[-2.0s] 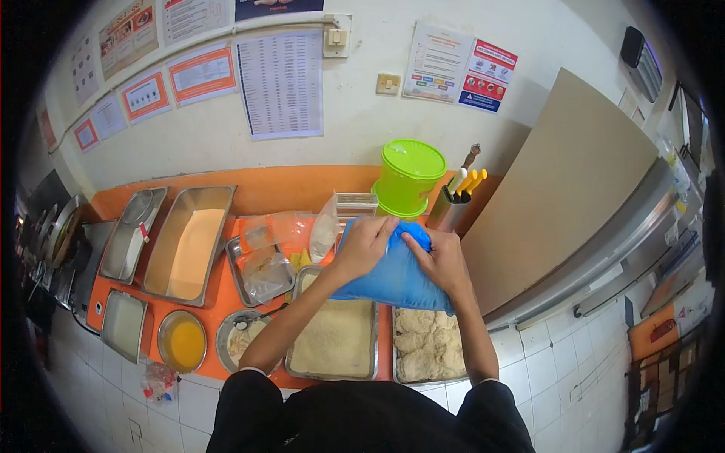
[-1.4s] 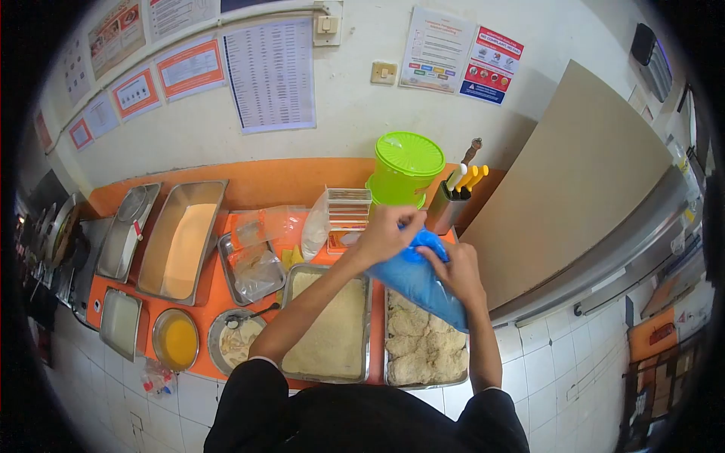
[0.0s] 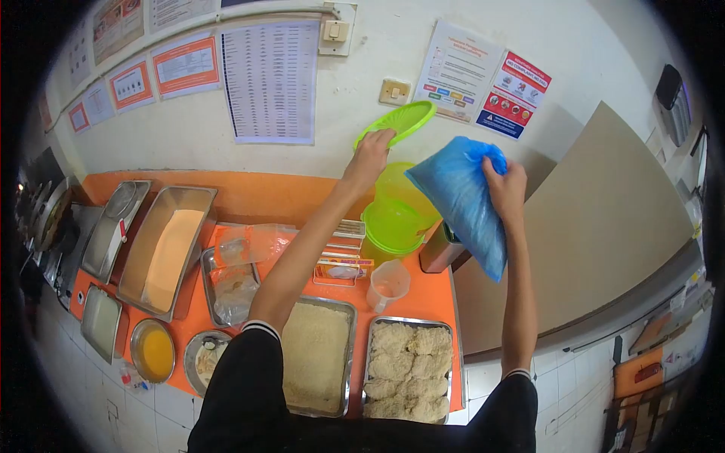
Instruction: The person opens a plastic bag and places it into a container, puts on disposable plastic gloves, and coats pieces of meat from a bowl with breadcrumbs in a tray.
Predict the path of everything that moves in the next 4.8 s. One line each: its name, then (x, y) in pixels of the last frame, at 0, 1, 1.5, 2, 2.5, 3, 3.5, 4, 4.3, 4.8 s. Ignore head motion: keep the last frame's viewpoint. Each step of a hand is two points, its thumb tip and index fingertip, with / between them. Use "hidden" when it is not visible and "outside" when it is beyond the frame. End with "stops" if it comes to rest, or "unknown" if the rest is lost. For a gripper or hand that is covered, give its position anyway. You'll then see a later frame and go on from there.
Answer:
blue plastic bag: (466, 198) (403, 193) (405, 201) (418, 207) hidden hidden hidden hidden hidden hidden
round green lid: (397, 123) (379, 151) (398, 152) (407, 175) (413, 188) stops
left hand: (387, 150)/(395, 133) (363, 174)/(371, 158) (385, 174)/(391, 159) (400, 197)/(413, 185) (412, 227)/(414, 205) (399, 216)/(400, 201) (393, 220)/(397, 205) (394, 217)/(400, 200) (333, 295)/(340, 279) outside
right hand: (484, 160)/(492, 172) (422, 205)/(424, 181) (413, 213)/(411, 210) (440, 198)/(436, 189) (429, 194)/(429, 182) (434, 154)/(437, 141) (404, 171)/(413, 157) (430, 150)/(432, 156) (350, 264)/(350, 259) (348, 259)/(346, 261)

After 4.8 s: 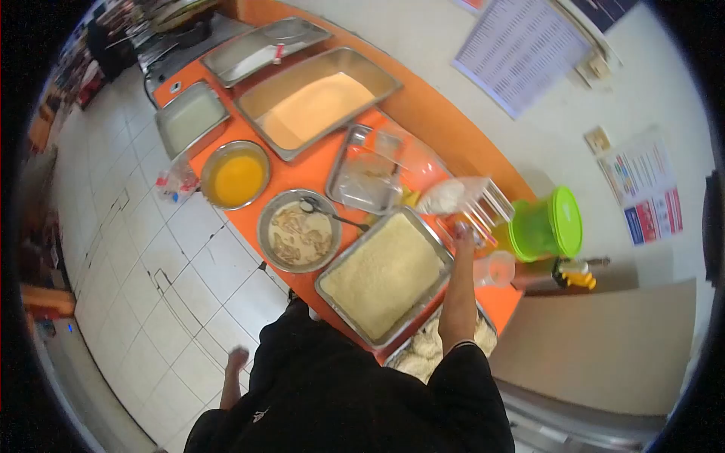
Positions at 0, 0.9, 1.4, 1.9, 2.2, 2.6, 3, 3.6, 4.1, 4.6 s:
clear plastic glove: hidden hidden hidden hidden hidden hidden (384, 273) (298, 298) (294, 281) (303, 260)
left hand: (247, 353)/(245, 352) (248, 302)/(251, 302) (240, 311)/(243, 310) (232, 310)/(235, 308) (232, 318)/(235, 315) (240, 304)/(244, 301) (284, 279)/(293, 276) (297, 281)/(301, 277) (274, 269)/(276, 259) (278, 269)/(282, 268)
right hand: (465, 224)/(463, 224) (471, 238)/(472, 241) (481, 234)/(479, 234) (476, 232)/(476, 234) (470, 238)/(468, 239) (473, 242)/(471, 244) (386, 282)/(381, 275) (307, 288)/(326, 274) (309, 293)/(307, 285) (363, 296)/(395, 292)

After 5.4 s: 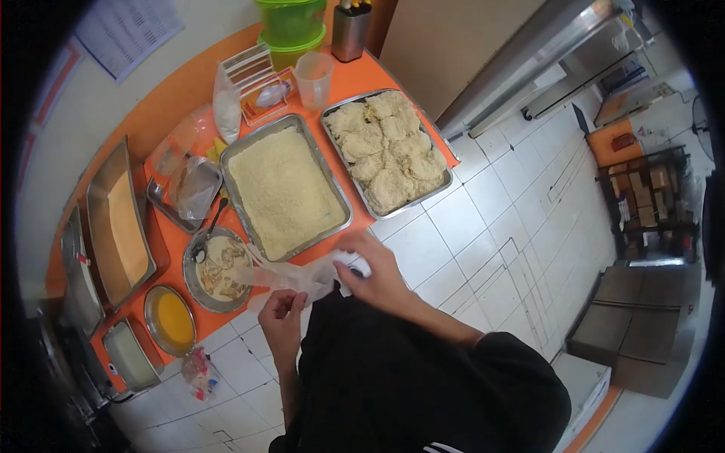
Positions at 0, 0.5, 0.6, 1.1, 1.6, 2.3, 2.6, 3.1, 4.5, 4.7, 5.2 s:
clear plastic glove: (300, 277) (336, 308) (357, 296) (399, 257) (406, 203) (302, 157) hidden hidden hidden hidden hidden
clear plastic glove: hidden hidden hidden hidden hidden hidden hidden hidden (264, 98) (262, 123) (235, 185)
left hand: (301, 294)/(296, 295) (380, 312)/(374, 313) (398, 316)/(392, 315) (433, 293)/(431, 287) (435, 268)/(432, 261) (320, 229)/(314, 231) (313, 231)/(307, 235) (263, 148)/(265, 147) (247, 111)/(248, 107) (244, 136)/(240, 129) (182, 252)/(171, 257)
right hand: (337, 262)/(335, 256) (364, 314)/(349, 306) (378, 294)/(364, 279) (403, 248)/(383, 243) (445, 171)/(390, 143) (337, 108)/(292, 85) (287, 107)/(290, 124) (272, 150)/(276, 159) (300, 125)/(297, 130) (279, 130)/(277, 126) (253, 150)/(256, 163)

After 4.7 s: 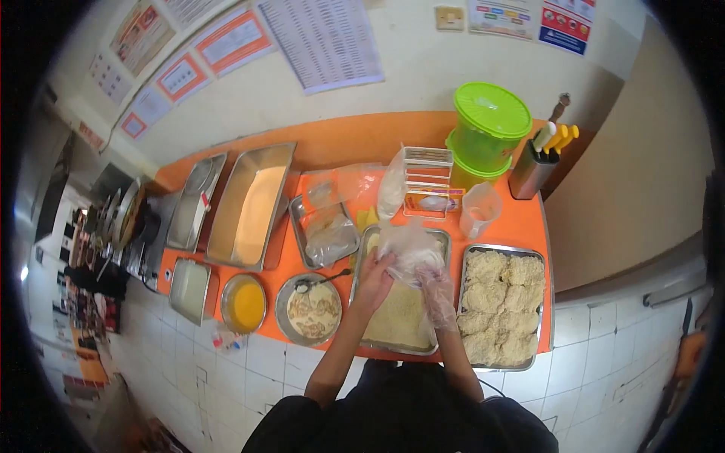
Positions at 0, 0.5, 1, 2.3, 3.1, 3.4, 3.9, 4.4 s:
clear plastic glove: (409, 253) (359, 292) (334, 336) (301, 374) (298, 356) (287, 357) (273, 366) (266, 353)
left hand: (389, 255)/(389, 245) (287, 316)/(277, 309) (316, 344)/(321, 341) (299, 370)/(299, 369) (318, 368)/(314, 364) (286, 365)/(287, 349) (256, 378)/(257, 347) (233, 350)/(233, 323)
right hand: (418, 269)/(420, 262) (387, 278)/(385, 287) (357, 318)/(359, 314) (316, 345)/(317, 336) (311, 365)/(305, 362) (309, 381)/(303, 379) (307, 395)/(301, 391) (306, 381)/(301, 377)

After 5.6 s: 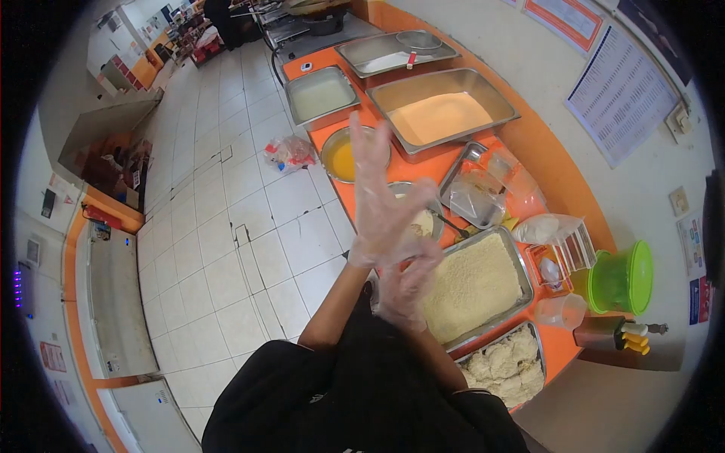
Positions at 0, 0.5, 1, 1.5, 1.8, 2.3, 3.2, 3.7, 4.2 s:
clear plastic glove: (382, 204) (371, 209) (358, 205) hidden hidden hidden hidden hidden hidden
left hand: (433, 202)/(400, 128) (389, 176)/(342, 151) (347, 162)/(355, 149) (410, 221)/(417, 213) (412, 230)/(413, 230) (405, 215)/(408, 217) (404, 220)/(402, 219) (404, 215)/(409, 213) (403, 231)/(403, 221)
right hand: (386, 251)/(394, 247) (389, 260)/(412, 253) (368, 274)/(373, 273) (413, 277)/(418, 287) (411, 276)/(415, 288) (414, 265)/(418, 272) (417, 272)/(419, 280) (439, 308)/(439, 315) (419, 367)/(417, 371)

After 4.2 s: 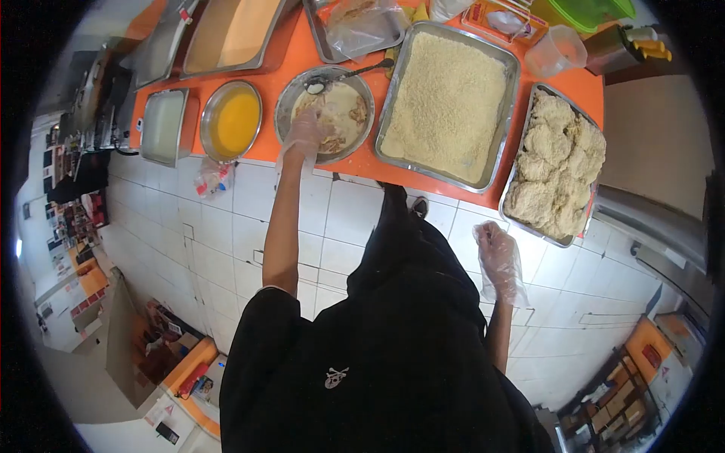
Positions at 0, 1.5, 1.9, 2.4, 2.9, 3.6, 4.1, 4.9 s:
left hand: (332, 125)/(322, 117) (325, 128)/(325, 121) (325, 134)/(329, 125) (307, 107)/(312, 99) (335, 141)/(332, 138) (313, 130)/(310, 131) (311, 126)/(304, 131) (308, 119)/(312, 115)
right hand: (481, 229)/(483, 232) (451, 175)/(457, 180) (449, 159)/(455, 164) (439, 135)/(447, 140) (435, 138)/(442, 146) (427, 142)/(433, 146) (426, 144)/(432, 148) (429, 149)/(434, 155)

